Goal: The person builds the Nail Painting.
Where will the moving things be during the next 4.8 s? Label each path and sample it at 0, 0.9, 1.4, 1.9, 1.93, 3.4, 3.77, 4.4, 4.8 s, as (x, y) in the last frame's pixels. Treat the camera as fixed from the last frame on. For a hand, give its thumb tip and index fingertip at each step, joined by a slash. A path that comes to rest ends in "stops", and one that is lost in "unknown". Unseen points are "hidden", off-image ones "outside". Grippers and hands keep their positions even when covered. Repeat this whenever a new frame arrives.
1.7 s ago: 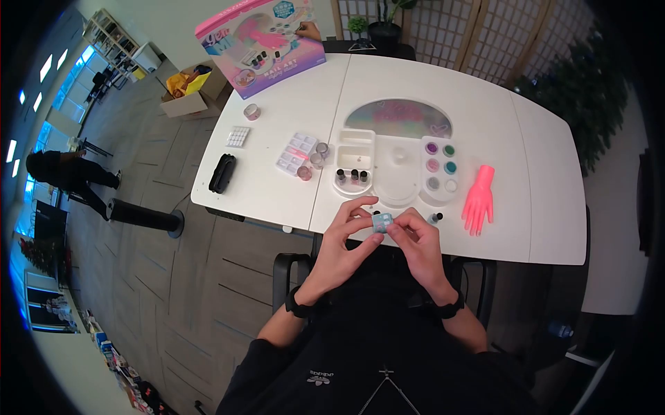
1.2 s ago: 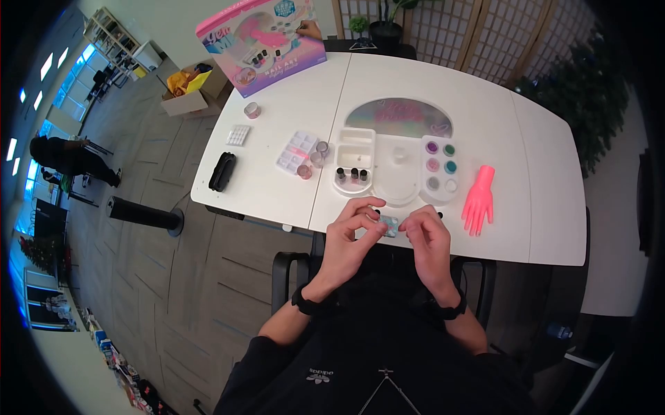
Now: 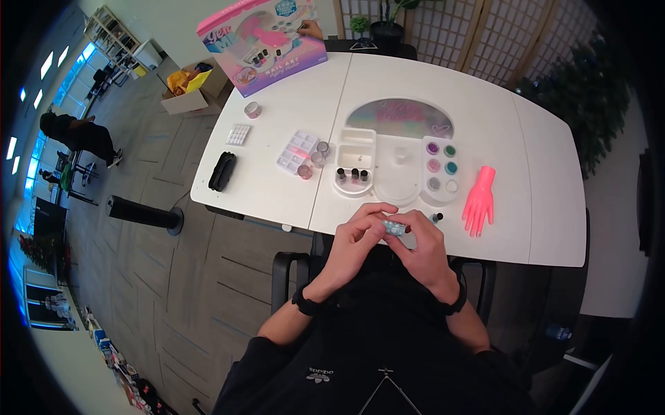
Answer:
small clear pot of blue nail decorations: (394, 227) (390, 224) (388, 226) (383, 222) (382, 222) (350, 159) stops
left hand: (384, 226)/(394, 231) (387, 237)/(383, 238) (386, 239)/(382, 234) (378, 233)/(385, 215) (378, 232)/(385, 214) (343, 162)/(344, 158) (339, 154)/(343, 151) (296, 179)/(303, 173) (303, 177)/(304, 172)
right hand: (382, 235)/(390, 219) (398, 238)/(404, 220) (394, 236)/(394, 222) (393, 229)/(391, 222) (392, 229)/(391, 221) (392, 212)/(391, 197) (392, 211)/(391, 195) (393, 215)/(392, 200) (392, 221)/(390, 203)

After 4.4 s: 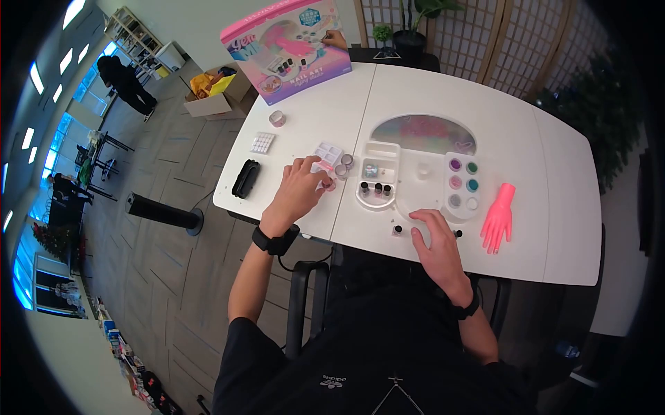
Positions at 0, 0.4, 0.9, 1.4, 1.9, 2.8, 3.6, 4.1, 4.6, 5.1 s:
small clear pot of pink nail decorations: (329, 184) (336, 186) (413, 241) (408, 251) (408, 251) (407, 241) (408, 242) (410, 244) (404, 230) (396, 215)
left hand: (319, 190)/(327, 185) (327, 190)/(329, 185) (403, 254)/(401, 245) (394, 275)/(403, 250) (400, 263)/(399, 252) (401, 252)/(401, 243) (399, 253)/(401, 244) (398, 253)/(405, 245) (397, 237)/(399, 230) (396, 216)/(400, 212)
right hand: (414, 231)/(414, 216) (412, 237)/(412, 220) (401, 254)/(409, 235) (408, 249)/(395, 240) (412, 245)/(392, 250) (411, 248)/(414, 231) (407, 251)/(412, 234) (405, 253)/(407, 245) (404, 239)/(412, 234) (405, 232)/(404, 210)

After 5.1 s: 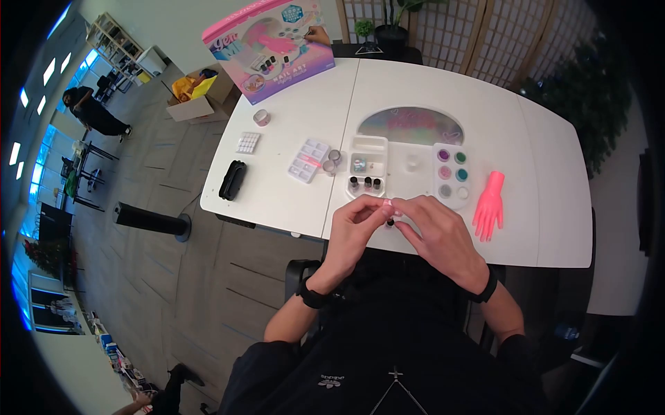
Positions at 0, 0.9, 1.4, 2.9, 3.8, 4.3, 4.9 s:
small clear pot of pink nail decorations: (390, 207) (384, 193) (383, 157) (357, 160) stops
small clear pot of white nail decorations: (328, 167) (328, 167) hidden hidden (328, 167) (344, 180) (380, 229)
left hand: (389, 209)/(392, 205) (378, 200)/(384, 194) (360, 159)/(362, 160) (339, 171)/(357, 168) (320, 176)/(328, 166) (338, 189)/(336, 190) (376, 236)/(376, 243)
right hand: (398, 224)/(397, 202) (394, 196)/(389, 185) (386, 158)/(387, 153) (366, 160)/(369, 161) (369, 159)/(370, 159) (409, 218)/(404, 211) (389, 246)/(387, 225)

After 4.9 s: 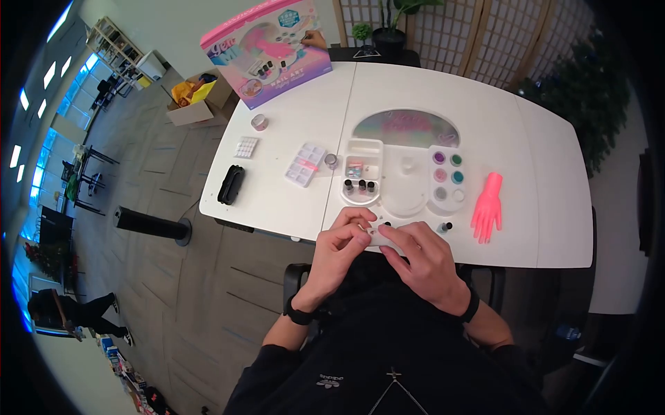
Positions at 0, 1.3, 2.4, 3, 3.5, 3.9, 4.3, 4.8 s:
small clear pot of white nail decorations: (375, 232) (386, 240) (384, 227) (370, 171) (367, 160) (373, 163) (368, 168) (366, 173)
left hand: (371, 239)/(372, 246) (384, 249)/(383, 250) (380, 242)/(385, 234) (359, 175)/(357, 163) (368, 165)/(367, 159) (367, 176)/(365, 171) (363, 165)/(366, 164) (316, 161)/(328, 157)
right hand: (384, 249)/(382, 228) (390, 251)/(391, 233) (402, 237)/(404, 232) (385, 170)/(387, 176) (377, 160)/(381, 163) (387, 165)/(380, 168) (383, 169)/(379, 171) (380, 170)/(380, 170)

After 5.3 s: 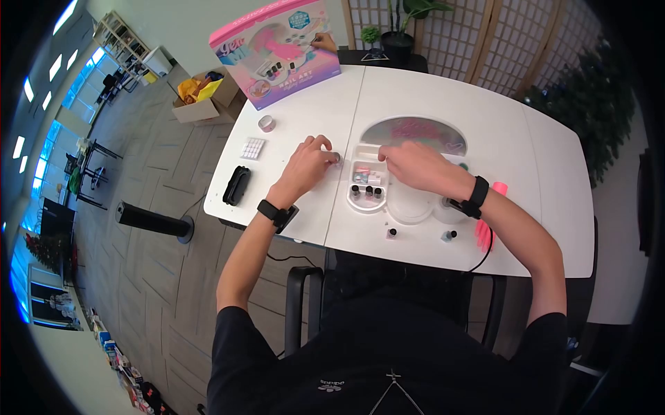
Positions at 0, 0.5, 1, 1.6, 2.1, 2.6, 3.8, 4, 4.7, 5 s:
small clear pot of purple nail decorations: (336, 159) (363, 172) (377, 203) (393, 258) (382, 255) (393, 262) (381, 194) (374, 172) stops
left hand: (329, 165)/(333, 161) (359, 177)/(363, 183) (373, 217)/(372, 213) (392, 278)/(394, 262) (387, 263)/(385, 262) (386, 265)/(395, 267) (362, 227)/(363, 215) (343, 224)/(347, 215) (308, 201)/(314, 193) (327, 190)/(332, 173)
right hand: (394, 161)/(387, 160) (373, 196)/(368, 175) (383, 211)/(379, 191) (397, 239)/(385, 262) (402, 271)/(405, 251) (399, 269)/(401, 255) (393, 201)/(392, 188) (385, 174)/(384, 165) stops

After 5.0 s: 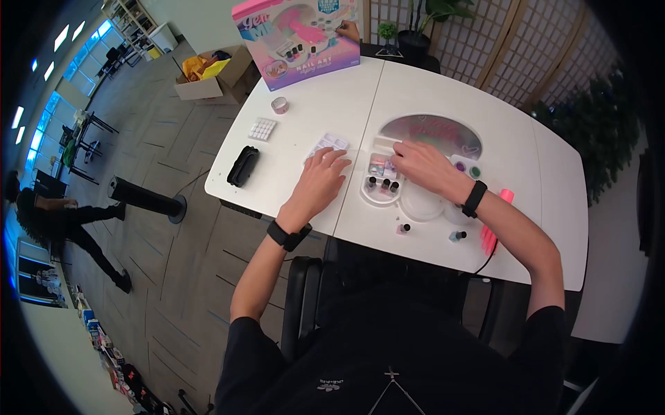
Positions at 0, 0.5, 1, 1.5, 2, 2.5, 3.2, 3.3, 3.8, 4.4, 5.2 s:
clear plastic compartment lid: (354, 161) (354, 161) (356, 146) (386, 154) (388, 164) stops
small pink nail file: (330, 155) (330, 155) (330, 155) (330, 155) (330, 155) (330, 155) (342, 151) (364, 150) (391, 141) stops
left hand: (341, 179)/(348, 162) (345, 170)/(356, 148) (351, 162)/(353, 129) (375, 169)/(380, 127) (368, 176)/(373, 148) (351, 166)/(358, 138) (337, 157)/(338, 148) (354, 157)/(358, 148) (363, 151)/(379, 146) (359, 155)/(386, 147) (311, 155)/(317, 141)
right hand: (404, 165)/(402, 163) (398, 166)/(395, 162) (398, 158)/(400, 155) (398, 151)/(401, 163) (402, 163)/(415, 166) (402, 181)/(400, 161) (389, 157)/(390, 147) (385, 154)/(386, 145) (402, 146)/(409, 144) (401, 148)/(407, 143) (411, 153)/(408, 154)

